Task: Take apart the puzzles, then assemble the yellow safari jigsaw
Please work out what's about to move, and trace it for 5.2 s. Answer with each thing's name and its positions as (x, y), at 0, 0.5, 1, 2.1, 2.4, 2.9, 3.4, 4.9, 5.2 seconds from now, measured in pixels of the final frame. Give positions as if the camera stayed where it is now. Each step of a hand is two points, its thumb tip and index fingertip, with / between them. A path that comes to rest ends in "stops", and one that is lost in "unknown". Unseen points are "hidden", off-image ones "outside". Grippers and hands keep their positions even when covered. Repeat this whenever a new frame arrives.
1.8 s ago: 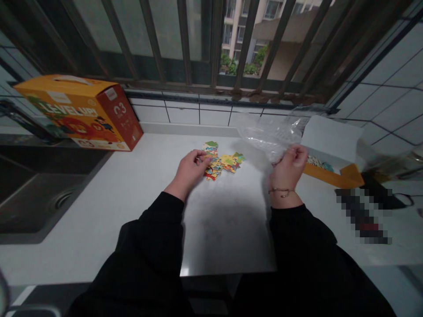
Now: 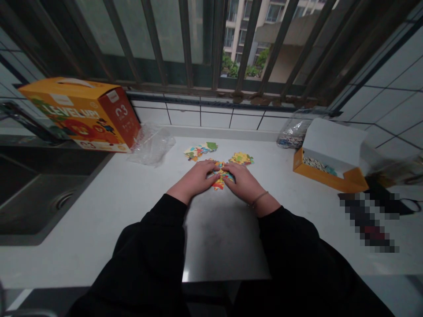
yellow puzzle section with explorer figure: hidden hidden hidden (200, 176) (205, 183) (203, 186) (203, 186) (214, 194) (213, 195)
left hand: (219, 176)/(221, 172) (205, 169)/(210, 164) (206, 170)/(209, 164) (199, 178)/(199, 175) (199, 180)/(203, 177) (198, 177)/(203, 179) (200, 179)/(203, 180) (211, 191)/(217, 184) (210, 189)/(215, 183)
right hand: (223, 178)/(220, 171) (231, 173)/(233, 168) (232, 173)/(230, 167) (234, 169)/(225, 164) (212, 188)/(204, 185) (206, 191)/(204, 189) (206, 195)/(203, 188) (232, 183)/(228, 166) (231, 174)/(230, 171)

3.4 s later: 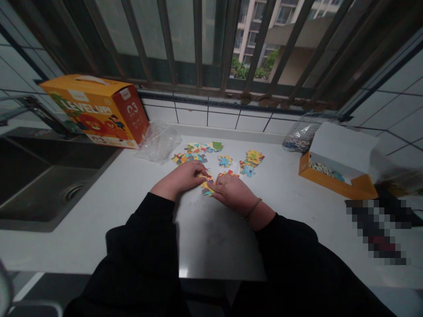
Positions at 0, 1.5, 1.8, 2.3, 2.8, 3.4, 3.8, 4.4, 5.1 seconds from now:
puzzle piece with lion body and red grass: hidden (235, 179) (235, 179) (233, 176) (241, 172) (235, 178) (235, 178) (239, 192) (241, 201)
puzzle piece with lion mane: hidden hidden hidden hidden (248, 185) (252, 182) (251, 183) (259, 181) (240, 183)
yellow puzzle section with explorer figure: (208, 185) (218, 194) (217, 194) (217, 193) (212, 190) stops
left hand: (205, 178)/(208, 179) (215, 190)/(221, 183) (214, 188)/(219, 182) (219, 195)/(220, 182) (214, 191)/(216, 181) (214, 191)/(217, 181) (221, 185)/(222, 171) (235, 205)/(240, 197) (232, 206)/(236, 207)
right hand: (210, 193)/(208, 187) (236, 184)/(233, 166) (236, 174)/(235, 171) (238, 173)/(240, 176) (242, 173)/(241, 166) (250, 191)/(252, 177) (256, 186)/(253, 175) (258, 173)/(261, 178) (239, 177)/(243, 179)

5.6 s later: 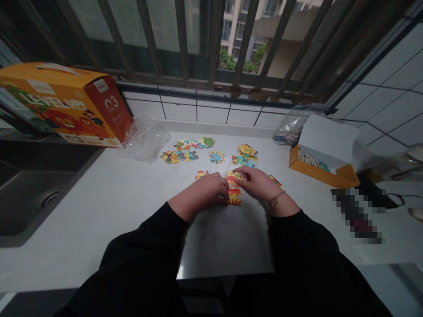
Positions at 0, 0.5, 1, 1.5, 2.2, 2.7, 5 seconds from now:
yellow puzzle piece with green leaf and red stripes: (275, 181) (275, 181) (272, 182) (270, 183) (232, 178) (264, 178) (268, 180)
blue and yellow elephant puzzle piece: (217, 157) (217, 157) (217, 157) (217, 157) (217, 157) (217, 157) (208, 152)
blue elephant puzzle piece: (249, 165) (249, 165) (249, 165) (249, 165) (249, 165) (249, 165) (216, 167)
left hand: (226, 203)/(227, 202) (228, 203)/(235, 193) (227, 204)/(234, 191) (233, 202)/(235, 189) (228, 182)/(228, 168) (208, 168)/(210, 168) (204, 150)/(204, 162)
right hand: (236, 180)/(233, 174) (235, 182)/(231, 179) (239, 181)/(235, 177) (267, 176)/(275, 176) (234, 173)/(237, 175) (263, 167)/(265, 166) (214, 168)/(219, 169)

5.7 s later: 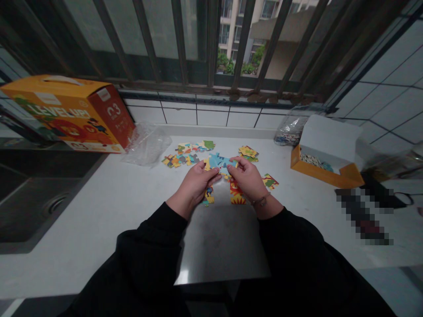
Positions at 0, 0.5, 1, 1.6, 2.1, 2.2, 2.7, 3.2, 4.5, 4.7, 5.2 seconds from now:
yellow puzzle section with explorer figure: (208, 194) (208, 194) (206, 191) (217, 191) (214, 195) stops
blue and yellow elephant puzzle piece: (213, 162) (210, 165) (173, 165) (185, 182) (191, 184) (191, 185) (191, 186) (193, 186) (188, 197) stops
blue elephant puzzle piece: (226, 165) (222, 170) (187, 170) (196, 185) (201, 185) (202, 184) (202, 186) (203, 187) (201, 198) stops
green puzzle piece: (209, 144) (209, 144) (209, 144) (209, 144) (209, 144) (209, 144) (209, 146) (210, 147) (226, 146) stops
left hand: (222, 169)/(216, 162) (221, 169)/(218, 168) (187, 171)/(176, 172) (190, 184)/(176, 174) (193, 192)/(196, 185) (194, 193)/(196, 187) (193, 192)/(196, 186) (194, 195)/(197, 186) (187, 181)/(187, 178) (189, 181)/(188, 177) (191, 184)/(192, 179)
right hand: (225, 165)/(228, 162) (224, 166)/(224, 163) (202, 201)/(195, 181) (212, 201)/(208, 187) (214, 174)/(212, 170) (213, 168)/(210, 161) (223, 154)/(221, 150) (208, 153)/(205, 146) (198, 184)/(201, 169) (204, 182)/(208, 168) (210, 181)/(205, 171)

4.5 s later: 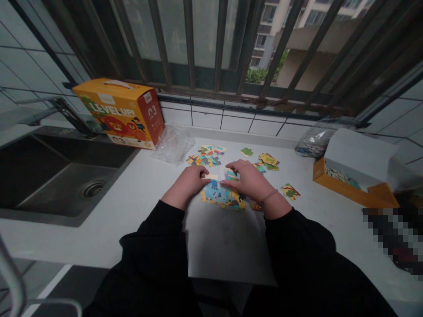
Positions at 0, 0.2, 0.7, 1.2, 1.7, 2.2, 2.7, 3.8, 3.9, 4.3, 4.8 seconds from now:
puzzle piece with lion body and red grass: (256, 206) hidden hidden hidden hidden hidden hidden (264, 208) (265, 210) stops
blue, green and cream puzzle piece: (232, 175) (237, 177) (233, 181) (227, 185) (223, 186) (225, 186) (224, 185) (222, 183) (222, 182) (222, 180) (221, 177)
left hand: (209, 181)/(208, 177) (210, 181)/(210, 176) (213, 184)/(214, 179) (215, 187)/(214, 183) (215, 188)/(214, 184) (217, 188)/(217, 185) (220, 187)/(221, 186) (219, 186)/(219, 181) (218, 185)/(219, 181) (229, 188)/(231, 186) (239, 205)/(245, 198)
right hand: (220, 184)/(224, 170) (226, 183)/(231, 171) (231, 182)/(227, 173) (228, 176)/(226, 171) (224, 184)/(222, 180) (238, 175)/(235, 175) (237, 194)/(238, 186) (260, 194)/(258, 185) stops

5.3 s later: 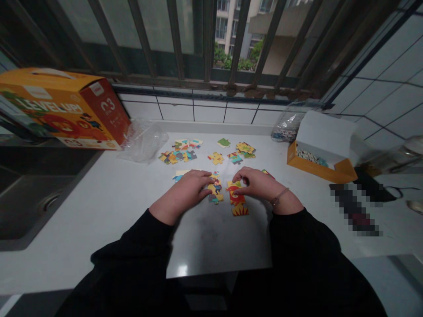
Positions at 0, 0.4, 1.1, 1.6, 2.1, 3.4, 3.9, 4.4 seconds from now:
puzzle piece with lion body and red grass: (239, 209) (237, 208) (235, 210) (234, 210) (237, 212) (248, 207) stops
puzzle piece with lion mane: (235, 192) (233, 192) (231, 194) (232, 194) (234, 195) (245, 192) stops
left hand: (211, 192)/(217, 184) (212, 189)/(217, 182) (212, 189)/(217, 183) (213, 189)/(219, 185) (212, 188)/(218, 186) (212, 191)/(219, 189) (188, 174)/(192, 174) (191, 176)/(196, 175)
right hand: (235, 191)/(234, 184) (233, 192)/(230, 184) (230, 192)/(230, 185) (231, 193)/(229, 188) (233, 195)/(232, 188) (247, 186)/(246, 181) (264, 172)/(270, 172) (259, 171)/(264, 173)

